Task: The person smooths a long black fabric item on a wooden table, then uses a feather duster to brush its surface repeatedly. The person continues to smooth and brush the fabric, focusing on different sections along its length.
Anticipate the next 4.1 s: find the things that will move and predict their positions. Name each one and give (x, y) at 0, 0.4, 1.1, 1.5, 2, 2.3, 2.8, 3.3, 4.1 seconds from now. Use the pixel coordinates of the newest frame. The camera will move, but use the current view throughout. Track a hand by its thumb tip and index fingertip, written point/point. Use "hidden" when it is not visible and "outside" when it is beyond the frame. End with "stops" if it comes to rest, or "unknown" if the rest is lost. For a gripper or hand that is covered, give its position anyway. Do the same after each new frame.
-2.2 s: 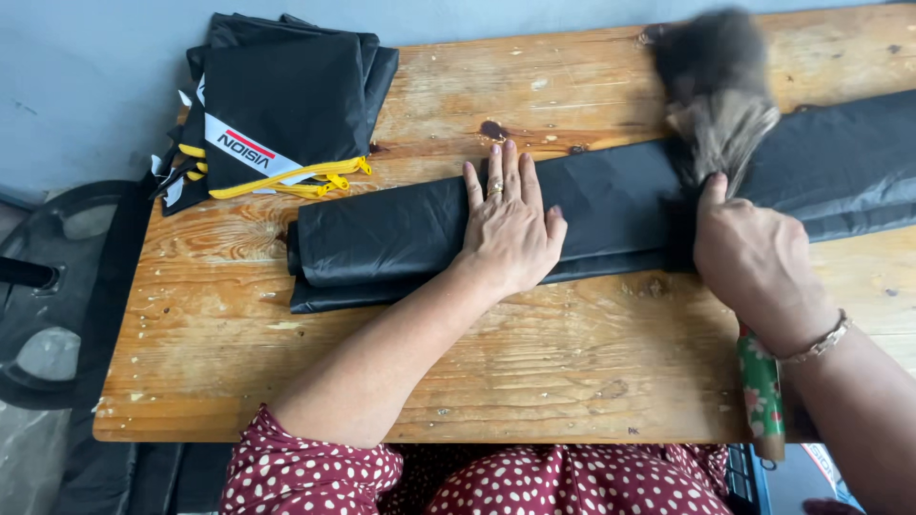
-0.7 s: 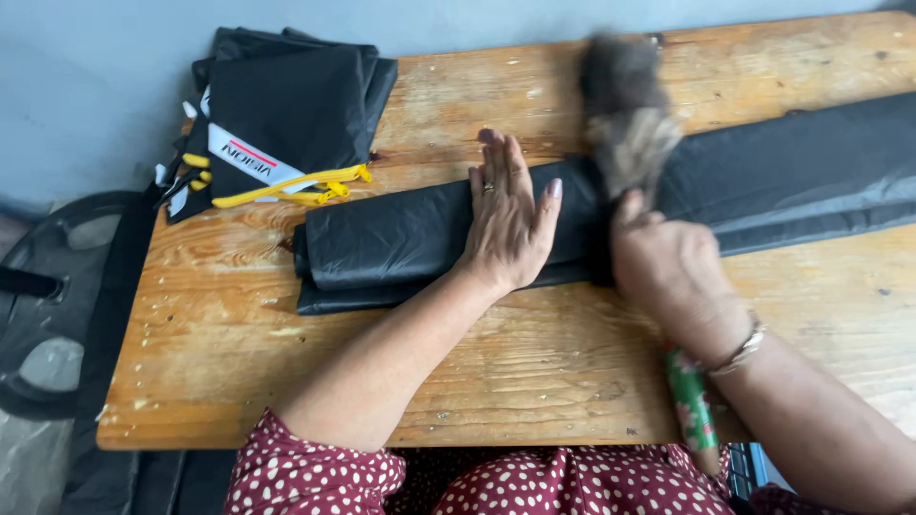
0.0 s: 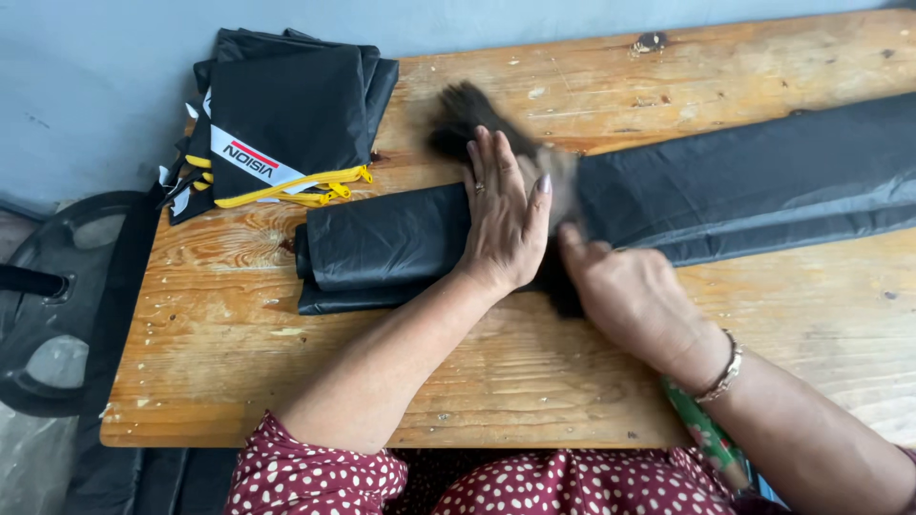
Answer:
feather duster with green floral handle: (590, 265) (620, 253) (665, 249) (751, 220) (721, 251) (632, 276) (717, 227) (628, 154) (602, 155)
long folded black fabric with yellow stripe: (687, 199) (687, 199) (687, 199) (687, 199) (605, 238) (598, 238) (597, 236) (609, 262) (613, 261)
left hand: (543, 181)/(498, 134) (533, 169)/(492, 125) (564, 194)/(533, 143) (595, 260)/(576, 188) (461, 248)/(467, 248) (570, 227)/(555, 159) (544, 233)/(519, 174) (566, 262)/(545, 198) (559, 274)/(547, 197)
right hand: (585, 269)/(570, 234) (615, 255)/(606, 217) (663, 240)/(667, 207) (749, 206)/(745, 209) (711, 239)/(705, 205) (635, 268)/(613, 223) (706, 218)/(694, 181) (640, 166)/(616, 154) (535, 290)/(549, 219)

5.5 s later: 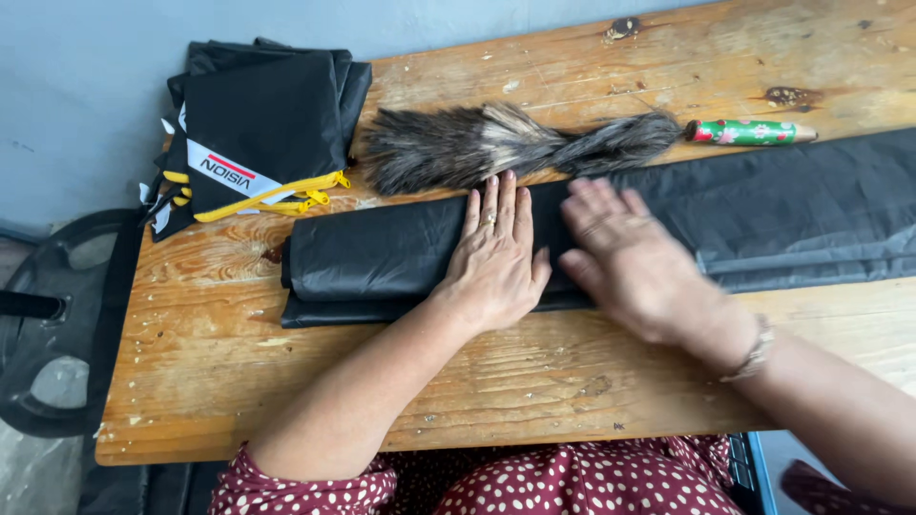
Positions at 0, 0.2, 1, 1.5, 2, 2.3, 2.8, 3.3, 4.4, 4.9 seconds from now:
long folded black fabric with yellow stripe: (680, 232) (676, 232) (723, 228) (681, 249) (615, 263) (608, 265) (555, 279) (550, 279) (509, 284) (508, 284)
left hand: (548, 256)/(524, 189) (544, 254)/(522, 192) (547, 255)/(514, 192) (557, 271)/(535, 204) (565, 287)/(552, 210) (547, 266)/(532, 199) (574, 290)/(557, 216) (564, 294)/(556, 218) (553, 284)/(547, 215) (561, 286)/(551, 212)
right hand: (566, 262)/(566, 203) (572, 270)/(564, 208) (639, 245)/(641, 185) (554, 303)/(549, 236) (560, 273)/(582, 209) (632, 255)/(654, 186) (582, 288)/(573, 224) (593, 280)/(604, 212) (553, 291)/(556, 230) (578, 296)/(586, 228)

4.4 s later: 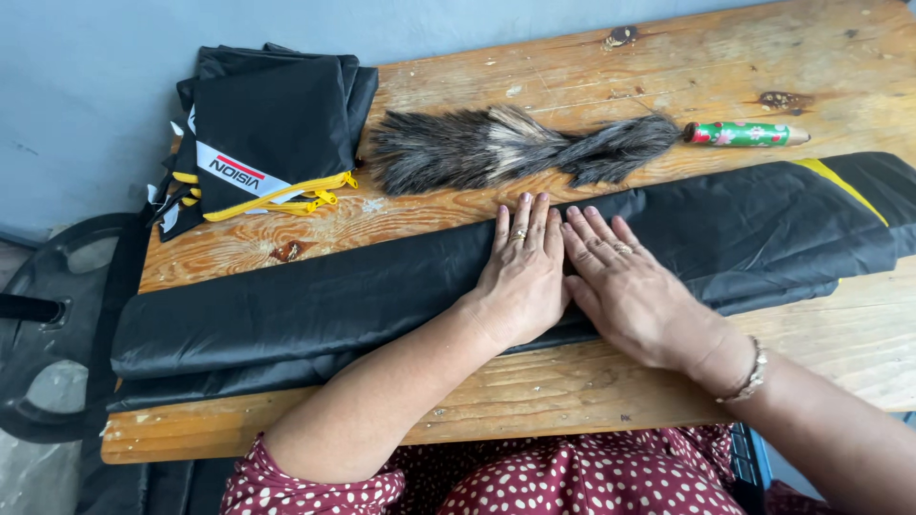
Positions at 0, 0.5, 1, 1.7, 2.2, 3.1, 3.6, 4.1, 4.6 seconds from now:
left hand: (559, 282)/(552, 213) (566, 283)/(556, 211) (563, 281)/(554, 212) (566, 284)/(554, 211) (596, 286)/(589, 215) (586, 287)/(579, 221) (604, 287)/(587, 217) (615, 319)/(604, 228) (624, 325)/(606, 236)
right hand: (559, 287)/(562, 228) (584, 292)/(591, 225) (620, 262)/(634, 206) (574, 307)/(569, 243) (602, 265)/(612, 207) (652, 247)/(661, 191) (653, 328)/(631, 238) (655, 308)/(632, 241) (632, 289)/(620, 244)

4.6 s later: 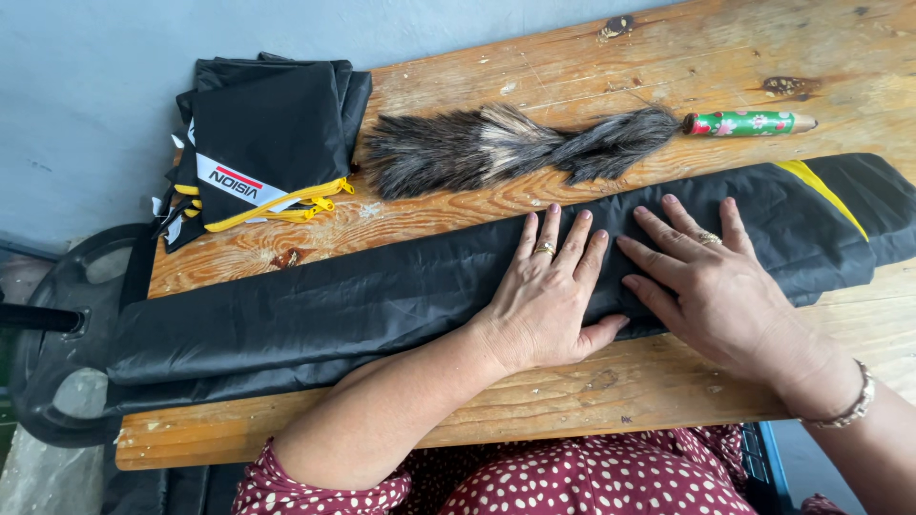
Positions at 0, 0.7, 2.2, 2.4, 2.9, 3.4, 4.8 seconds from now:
long folded black fabric with yellow stripe: (508, 286) (507, 285) (459, 294) (457, 294) (449, 296) (444, 294) (398, 311)
left hand: (625, 323)/(604, 232) (605, 323)/(596, 228) (563, 252)/(550, 205) (567, 250)/(553, 204) (566, 251)/(550, 201) (560, 254)/(547, 200) (627, 303)/(598, 217)
right hand: (632, 285)/(619, 240) (600, 290)/(598, 225) (600, 286)/(597, 219) (628, 251)/(663, 181) (648, 237)/(677, 176) (659, 248)/(664, 189) (673, 253)/(684, 190)

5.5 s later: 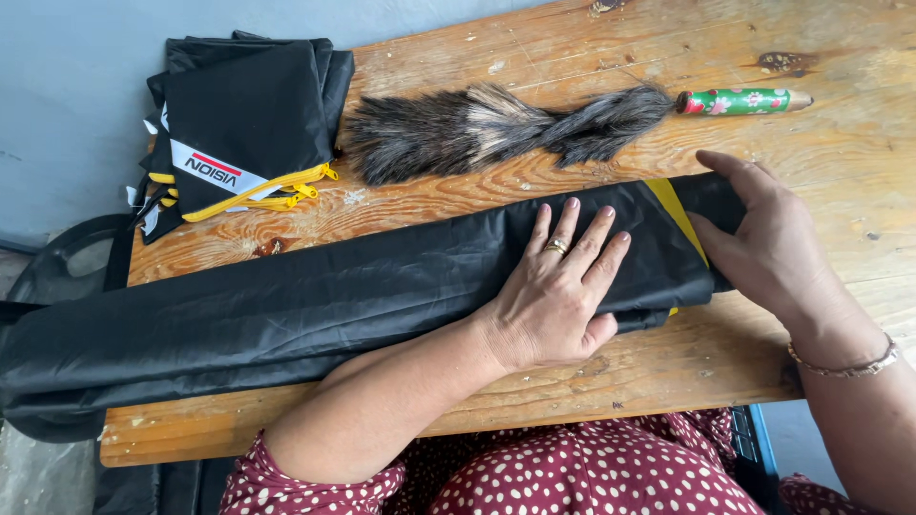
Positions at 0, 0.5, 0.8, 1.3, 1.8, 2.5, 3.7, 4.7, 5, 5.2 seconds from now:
left hand: (607, 317)/(626, 238) (563, 225)/(574, 181) (562, 223)/(574, 178) (581, 251)/(594, 195) (607, 281)/(622, 212) (622, 313)/(645, 243) (606, 291)/(634, 231) (625, 315)/(649, 248) (619, 329)/(639, 251) (617, 329)/(619, 234)
right hand: (689, 217)/(699, 156) (699, 243)/(688, 160) (689, 206)/(682, 190) (631, 243)/(646, 261) (590, 315)/(628, 320) (595, 378)/(624, 378) (660, 323)/(678, 338) (648, 354)/(641, 346) (635, 300)/(641, 237) (633, 312)/(645, 250)

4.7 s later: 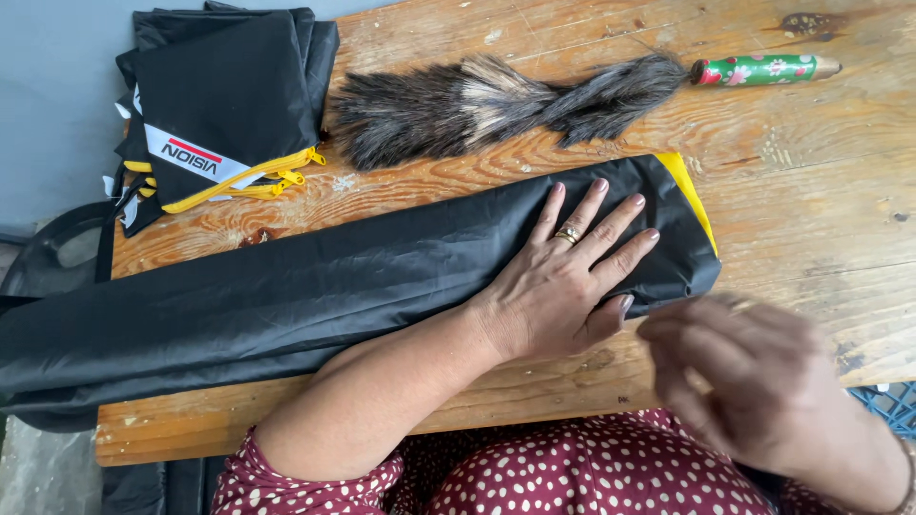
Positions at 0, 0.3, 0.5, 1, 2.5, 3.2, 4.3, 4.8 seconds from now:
left hand: (629, 307)/(656, 235) (623, 320)/(645, 238) (620, 321)/(623, 221) (619, 324)/(616, 206) (587, 235)/(566, 150) (576, 212)/(533, 140) (613, 280)/(614, 183) (613, 280)/(612, 187)
right hand: (655, 354)/(648, 345) (640, 291)/(647, 224) (638, 303)/(651, 238) (624, 286)/(628, 204) (616, 225)/(576, 154) (602, 217)/(595, 131) (618, 180)/(621, 99) (624, 160)/(643, 89)

